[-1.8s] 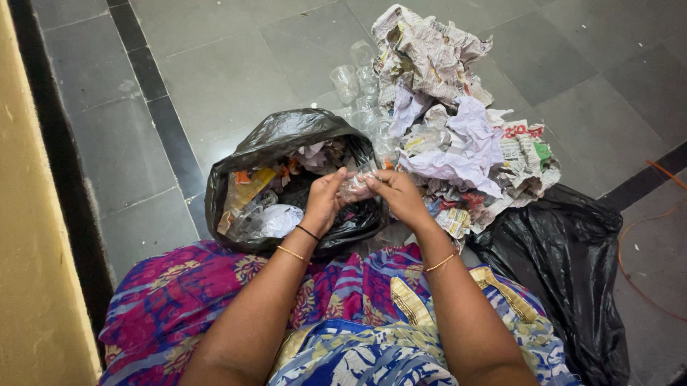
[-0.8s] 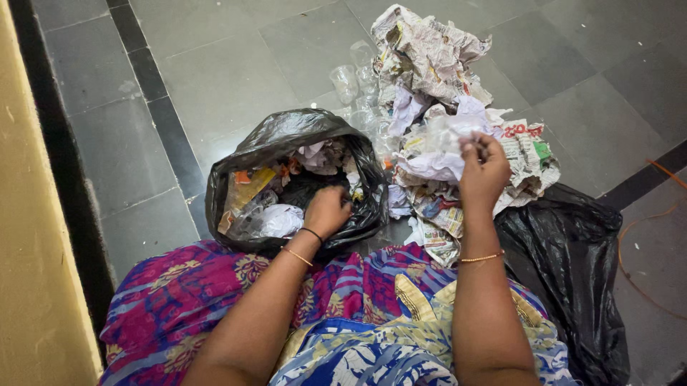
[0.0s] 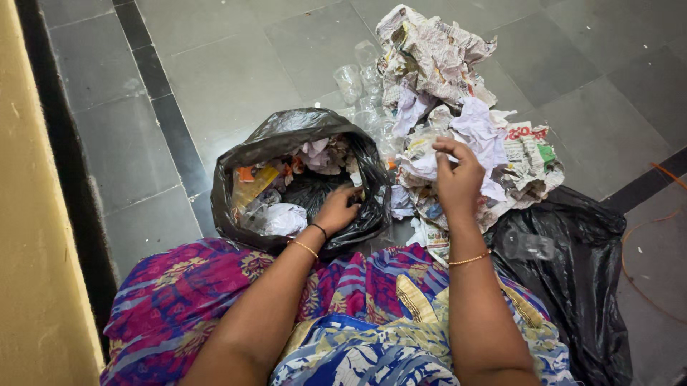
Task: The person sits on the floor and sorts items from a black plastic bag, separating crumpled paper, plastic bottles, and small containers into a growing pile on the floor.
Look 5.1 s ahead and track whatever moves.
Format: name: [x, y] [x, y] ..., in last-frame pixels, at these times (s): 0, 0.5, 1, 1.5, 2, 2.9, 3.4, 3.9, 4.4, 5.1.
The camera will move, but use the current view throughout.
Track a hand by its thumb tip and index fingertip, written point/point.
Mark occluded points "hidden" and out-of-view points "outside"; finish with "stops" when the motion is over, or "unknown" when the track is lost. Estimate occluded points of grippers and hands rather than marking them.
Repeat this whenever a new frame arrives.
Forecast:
crumpled white paper: [353, 168] [353, 168] [353, 168] [349, 170] [347, 177] [361, 193] [364, 196] [361, 194] [357, 193] [378, 188]
left hand: [357, 207]/[360, 188] [349, 184]/[348, 180] [353, 195]/[353, 186] [349, 185]/[344, 182] [336, 185]/[338, 182] [284, 258]/[316, 240] [251, 299]/[285, 277] [255, 308]/[282, 291] [286, 291]/[303, 281] [340, 198]/[342, 190]
right hand: [440, 153]/[436, 146] [417, 158]/[414, 152] [404, 165]/[401, 158] [405, 164]/[401, 157] [363, 190]/[364, 158] [378, 197]/[368, 183] [379, 198]/[371, 183] [378, 197]/[372, 182] [376, 198]/[369, 182] [386, 195]/[388, 181]

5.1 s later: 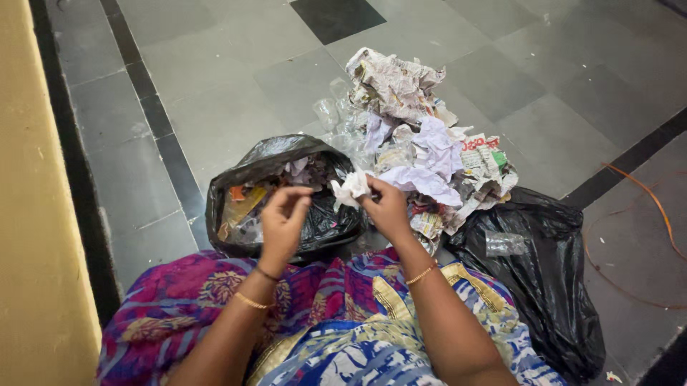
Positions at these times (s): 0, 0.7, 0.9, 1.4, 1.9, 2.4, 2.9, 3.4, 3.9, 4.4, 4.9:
clear plastic cup: [507, 244] [507, 244] [507, 244] [507, 244] [507, 244] [507, 244] [507, 245] [508, 245] [487, 230] [455, 154] [457, 186]
crumpled white paper: [350, 189] [343, 202] [340, 193] [350, 180] [403, 162] [412, 143] [402, 148] stops
left hand: [308, 196]/[310, 189] [329, 201]/[329, 204] [313, 191]/[316, 196] [304, 186]/[301, 183] [314, 198]/[313, 195] [333, 220]/[332, 218] [339, 226]/[335, 222] stops
right hand: [356, 194]/[358, 182] [350, 205]/[354, 200] [360, 194]/[363, 199] [396, 169]/[393, 165] [441, 166]/[442, 151] [416, 178]/[420, 156] [452, 189]/[463, 169] [489, 234]/[511, 236] [477, 223]/[495, 227] [448, 170]/[466, 150] [410, 190]/[429, 163]

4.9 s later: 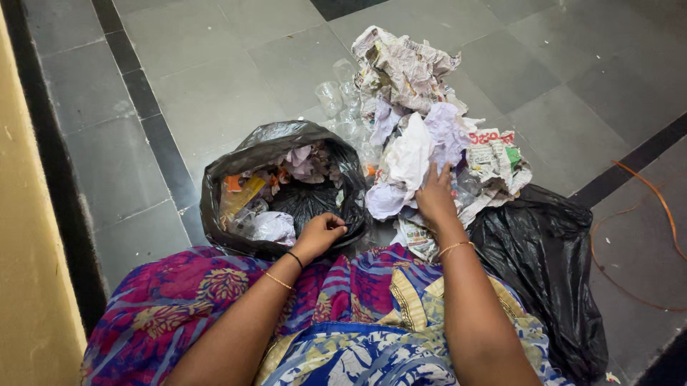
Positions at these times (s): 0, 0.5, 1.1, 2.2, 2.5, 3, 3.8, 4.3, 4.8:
left hand: [344, 230]/[341, 226] [347, 231]/[344, 227] [356, 245]/[361, 232] [344, 225]/[343, 221] [327, 208]/[323, 195] [343, 210]/[338, 181] [337, 199]/[337, 200] [323, 199]/[320, 198] [348, 211]/[340, 197]
right hand: [417, 189]/[437, 162] [432, 177]/[446, 153] [346, 212]/[339, 204] [348, 224]/[347, 199] [344, 211]/[345, 195] [351, 192]/[349, 187] [342, 194]/[338, 190] [355, 179]/[349, 185] [357, 178]/[351, 182]

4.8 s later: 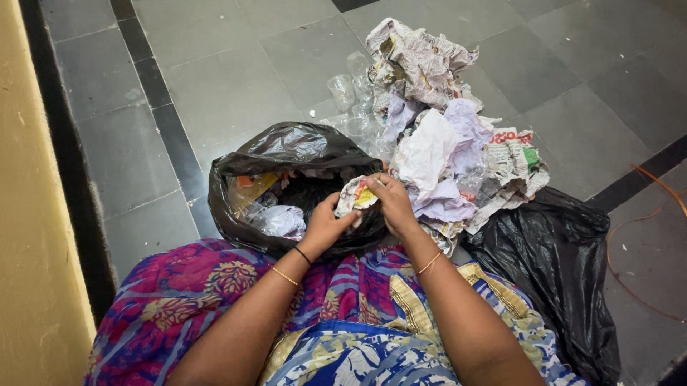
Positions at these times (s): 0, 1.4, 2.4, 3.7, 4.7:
newspaper scrap with yellow and red print: [356, 198] [354, 193] [381, 184] [456, 151] [447, 153]
left hand: [360, 213]/[351, 199] [353, 209]/[346, 206] [347, 200]/[349, 200] [342, 243]/[346, 226] [332, 246]/[328, 236]
right hand: [370, 180]/[363, 184] [364, 189]/[358, 187] [408, 170]/[402, 159] [441, 169]/[462, 147] [418, 184]/[426, 168]

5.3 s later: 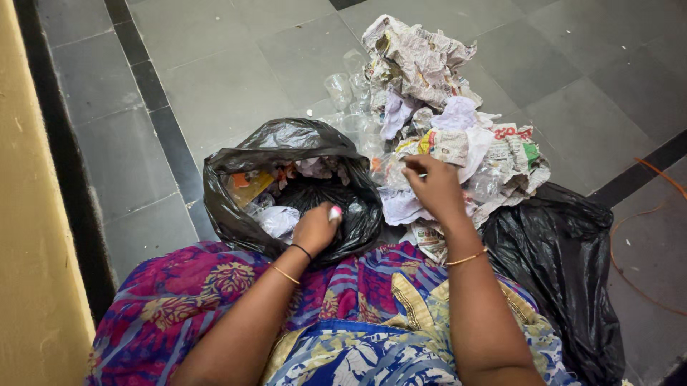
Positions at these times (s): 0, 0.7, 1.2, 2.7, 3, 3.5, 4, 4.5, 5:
pink and white tube: [335, 213] [344, 222] [364, 205] [428, 154] [421, 157] stops
pink and white tube: hidden hidden [347, 231] hidden hidden [340, 225] [342, 205] [349, 204] [362, 193]
left hand: [337, 219]/[330, 212] [348, 200]/[357, 206] [360, 216]/[367, 208] [335, 239]/[330, 229] [337, 246]/[330, 236] [339, 241]/[325, 226] [347, 209]/[339, 204] [353, 212]/[351, 195] [351, 210]/[349, 199]
right hand: [405, 170]/[408, 159] [355, 214]/[347, 193] [375, 205]/[370, 190] [439, 168]/[439, 157] [432, 175]/[431, 162] [425, 178]/[430, 158] [394, 175]/[394, 167] [361, 201]/[357, 184] [377, 191]/[375, 173]

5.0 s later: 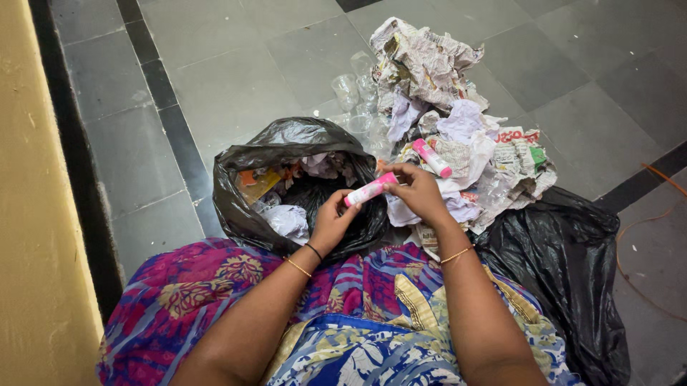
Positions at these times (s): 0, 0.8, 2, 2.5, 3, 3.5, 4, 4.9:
pink and white tube: [370, 190] [448, 135] [455, 140] [458, 142] stops
crumpled pale lavender paper: [287, 222] [278, 219] [348, 199] [347, 194] [349, 191] [356, 188] [364, 188] [370, 211]
left hand: [359, 207]/[356, 196] [313, 210]/[304, 201] [341, 191]/[339, 185] [329, 178]/[328, 179] [334, 177]/[333, 179] [346, 185]/[344, 182] [341, 180]/[340, 178] [348, 183]/[354, 184]
right hand: [385, 188]/[383, 171] [464, 149]/[472, 139] [452, 166]/[452, 154] [450, 170]/[451, 154] [366, 198]/[364, 188] [364, 192]/[369, 187] [385, 177]/[387, 180] [404, 163]/[393, 165]

